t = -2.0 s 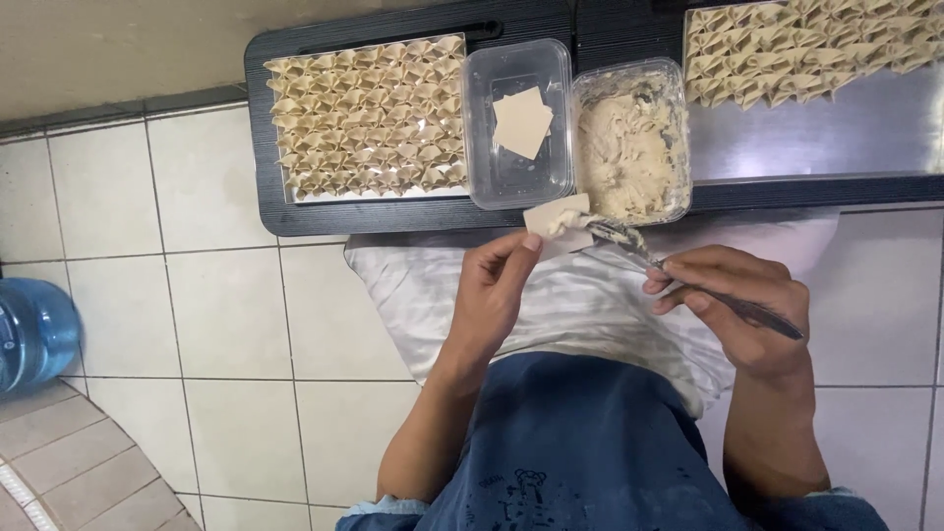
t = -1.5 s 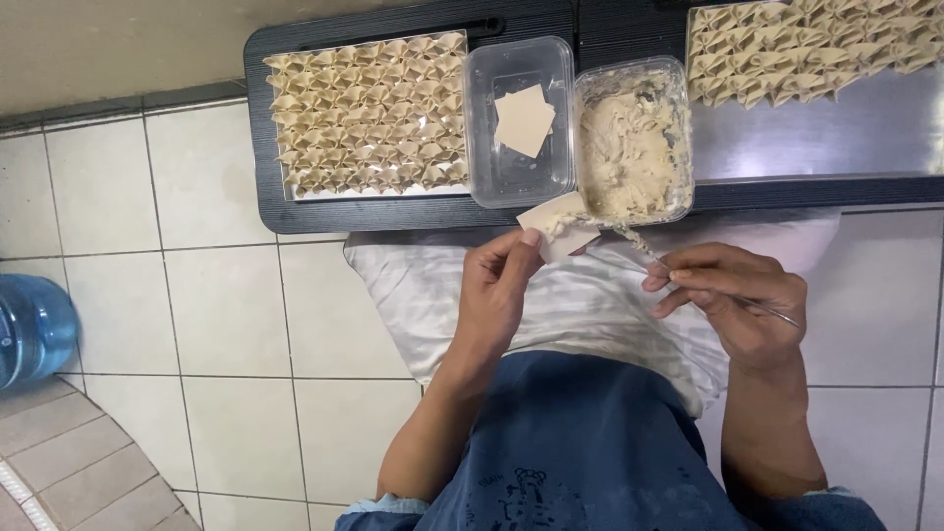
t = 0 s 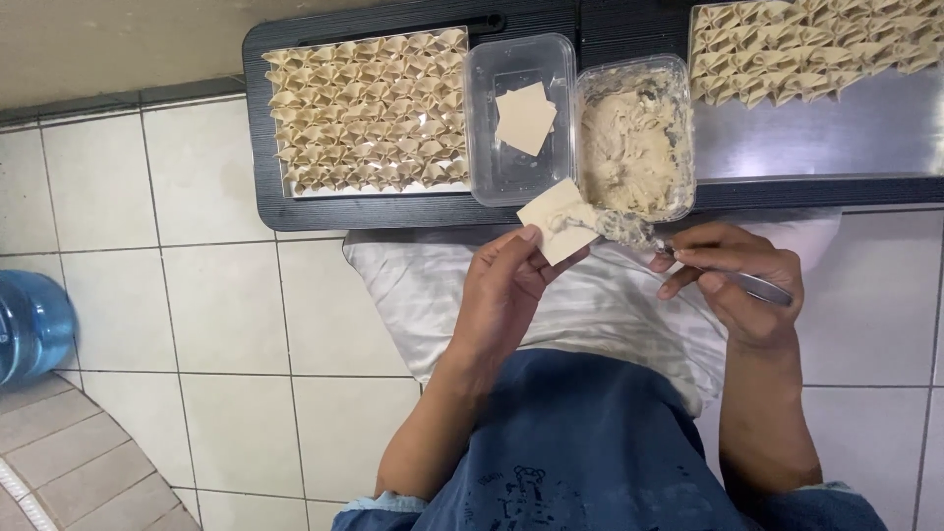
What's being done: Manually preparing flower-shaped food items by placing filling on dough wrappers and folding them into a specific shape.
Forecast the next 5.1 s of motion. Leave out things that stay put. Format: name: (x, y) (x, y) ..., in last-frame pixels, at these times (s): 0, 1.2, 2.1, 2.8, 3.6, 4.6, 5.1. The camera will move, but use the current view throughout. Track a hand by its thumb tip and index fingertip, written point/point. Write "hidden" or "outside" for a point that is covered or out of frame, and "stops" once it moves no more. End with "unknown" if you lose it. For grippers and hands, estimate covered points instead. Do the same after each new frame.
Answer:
metal fork: (683, 258) (702, 284) (702, 268) (713, 276) (700, 274) (688, 223) (671, 217)
square dough wrapper with filling: (559, 221) (562, 218) (561, 222) (556, 219) (553, 219) (542, 212) (539, 216)
left hand: (529, 236)/(567, 224) (533, 243)/(555, 231) (534, 237)/(567, 234) (534, 236)/(546, 271) (521, 231)/(558, 226) (511, 218)/(536, 190) (505, 218)/(536, 195)
right hand: (706, 280)/(688, 257) (694, 304)/(691, 284) (710, 290)/(694, 274) (717, 296)/(705, 280) (711, 300)/(704, 289) (698, 239)/(682, 209) (672, 265)/(678, 200)

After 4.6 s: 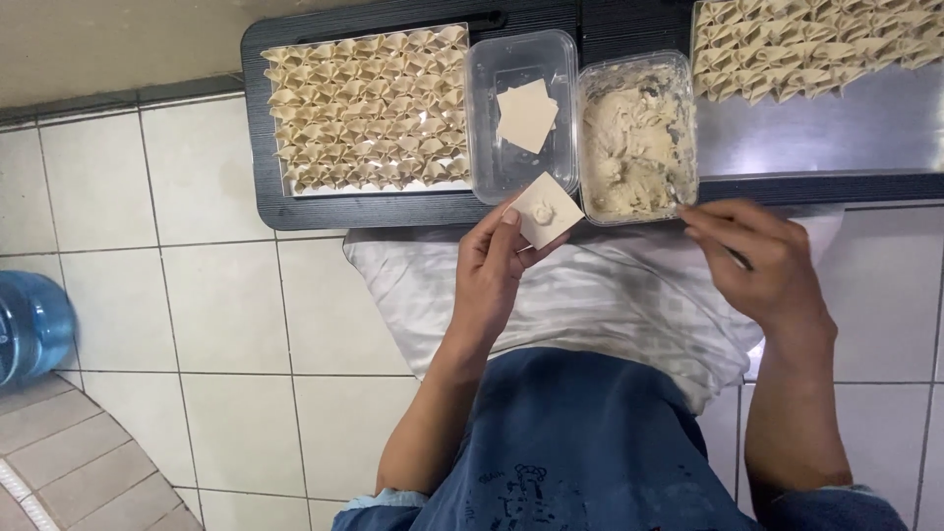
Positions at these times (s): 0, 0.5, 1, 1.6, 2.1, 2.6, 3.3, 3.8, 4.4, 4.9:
metal fork: (693, 221) (679, 215) (665, 187) stops
square dough wrapper with filling: (544, 211) (541, 215) (560, 231) (575, 245) (586, 247) (585, 244) (581, 242) (584, 240) stops
left hand: (513, 217)/(538, 188) (507, 217)/(538, 193) (528, 228)/(550, 206) (544, 237)/(569, 217) (559, 244)/(587, 228) (592, 265)/(594, 232) (589, 248)/(596, 239) (588, 249)/(595, 240) (592, 254)/(593, 235) (573, 251)/(581, 234)
right hand: (700, 238)/(684, 208) (673, 264)/(679, 199) (608, 270)/(615, 251) (594, 263)/(600, 259) (598, 250)/(608, 252) (603, 242)/(614, 246) (597, 230)/(607, 237) (590, 234)/(611, 217) (601, 229)/(614, 209) (611, 235)/(621, 216)

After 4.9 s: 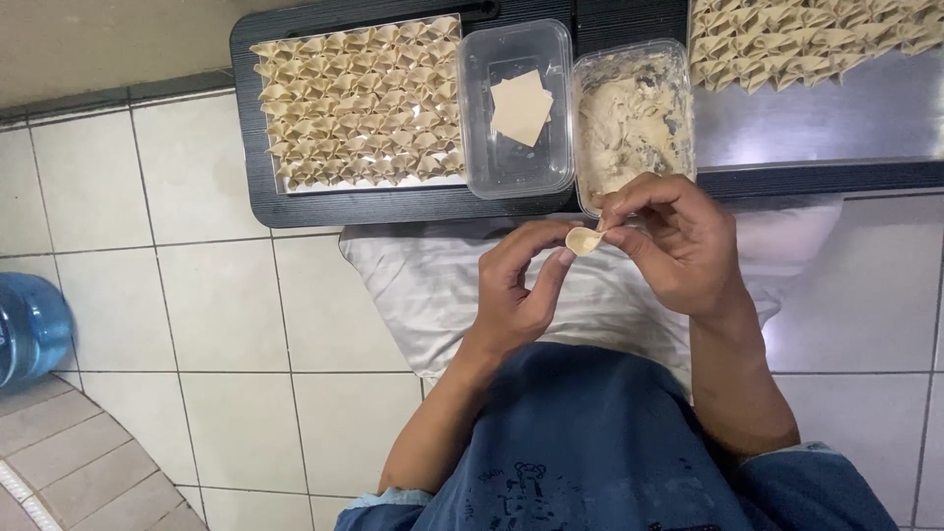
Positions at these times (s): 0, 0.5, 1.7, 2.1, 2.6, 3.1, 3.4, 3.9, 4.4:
square dough wrapper with filling: (586, 239) (587, 253) (584, 238) (580, 234) (578, 230) (589, 257) (590, 259) (590, 238) (584, 228)
left hand: (569, 245)/(577, 228) (583, 254)/(583, 241) (592, 254)/(583, 245) (588, 252)/(580, 244) (573, 250)/(572, 239) (569, 253)/(574, 244) (574, 256)/(575, 248) (574, 257)/(558, 240) (564, 239)/(564, 231)
right hand: (608, 228)/(618, 208) (596, 243)/(607, 235) (590, 234)/(604, 224) (588, 233)/(602, 222) (591, 230)/(605, 217) (602, 252)/(609, 229) (602, 255)/(610, 229) (606, 239)/(615, 211) (596, 257)/(626, 212)

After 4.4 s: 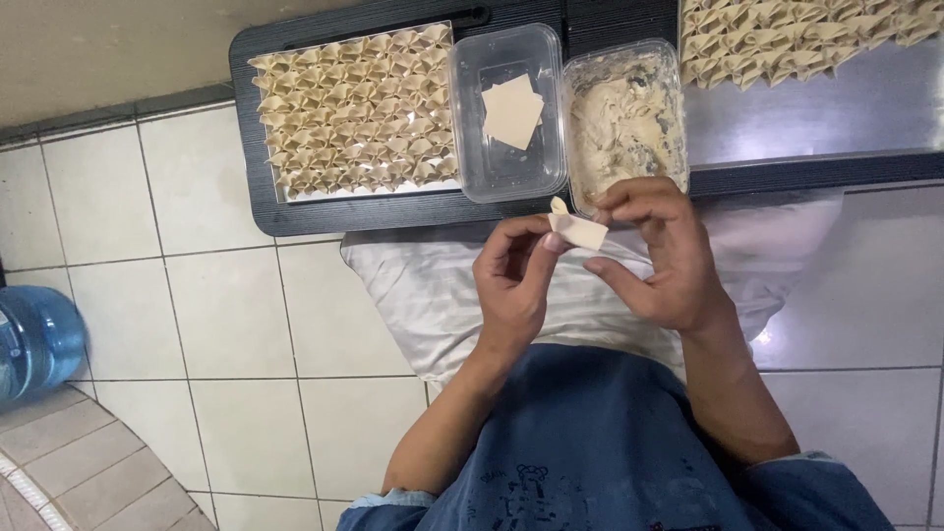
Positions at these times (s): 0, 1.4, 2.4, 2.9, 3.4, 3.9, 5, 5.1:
square dough wrapper with filling: (575, 227) (569, 228) (576, 254) (574, 267) (572, 275) stops
left hand: (555, 238)/(556, 231) (556, 246)/(557, 241) (573, 264)/(566, 253) (575, 273)/(568, 261) (571, 278)/(566, 265) stops
right hand: (588, 256)/(616, 210) (579, 230)/(591, 239) (585, 251)/(599, 234) (581, 261)/(595, 256) (576, 268)/(609, 246) (578, 267)/(607, 248) (572, 268)/(596, 243) (572, 268)/(593, 243)

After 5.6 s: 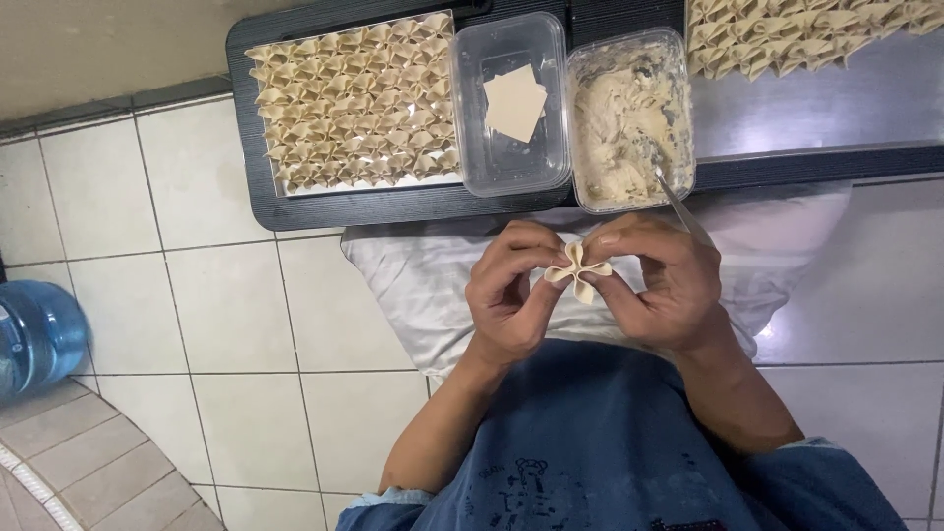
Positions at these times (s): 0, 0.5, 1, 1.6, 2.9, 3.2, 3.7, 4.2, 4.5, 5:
square dough wrapper with filling: (577, 270) (581, 271) (583, 268) (604, 256) (889, 43) (885, 37) (891, 36) (881, 38) stops
left hand: (572, 270)/(570, 264) (575, 268)/(563, 251) (575, 267)/(573, 261) (594, 256)/(593, 248) (593, 229)/(610, 221) (594, 229)/(610, 221) (599, 230)/(615, 221) (557, 213)/(569, 202) (566, 219)/(577, 208) (557, 220)/(568, 209)
right hand: (579, 261)/(601, 239) (584, 261)/(607, 236) (584, 260)/(607, 235) (609, 247)/(624, 237) (904, 47)/(904, 33) (887, 44)/(887, 30) (890, 45)/(898, 20) (919, 97)/(937, 74) (857, 73)/(897, 39) (855, 65)/(893, 43)

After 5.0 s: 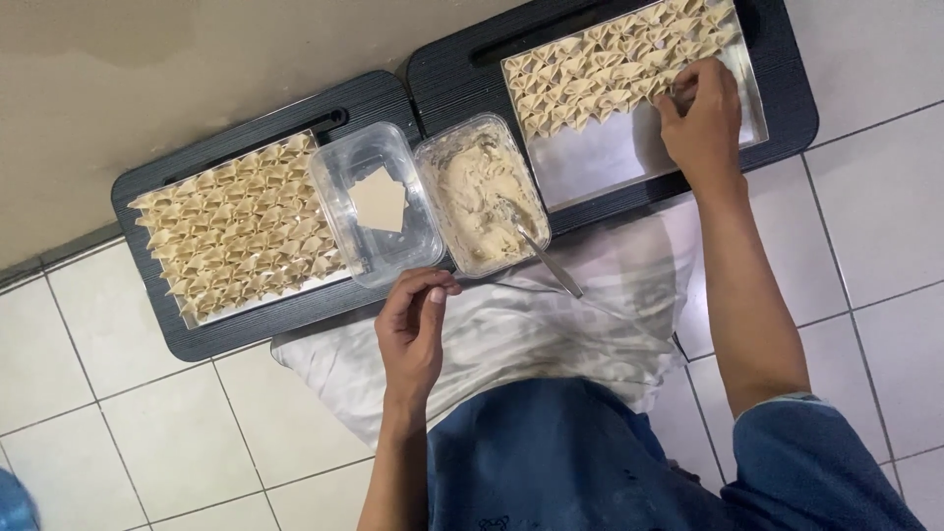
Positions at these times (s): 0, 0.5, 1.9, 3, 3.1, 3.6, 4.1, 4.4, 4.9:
metal fork: (535, 246) (535, 246) (535, 246) (546, 229) (542, 233) (565, 196) (563, 207) (558, 206) (574, 194)
square dough wrapper: (379, 201) (379, 201) (363, 223) (433, 279) stops
left hand: (442, 291)/(449, 280) (411, 235)/(376, 214) (345, 236)/(354, 233) (431, 277)/(431, 266) (428, 278)/(428, 267) (428, 278)/(426, 267) (425, 278)/(426, 267) stops
right hand: (664, 101)/(680, 84) (717, 115)/(734, 104) (597, 297)/(597, 224) (542, 223)/(536, 228) (529, 241)/(532, 231) (570, 178)/(556, 189) (568, 193)/(551, 205) (558, 207)/(552, 208) (587, 175)/(577, 184)

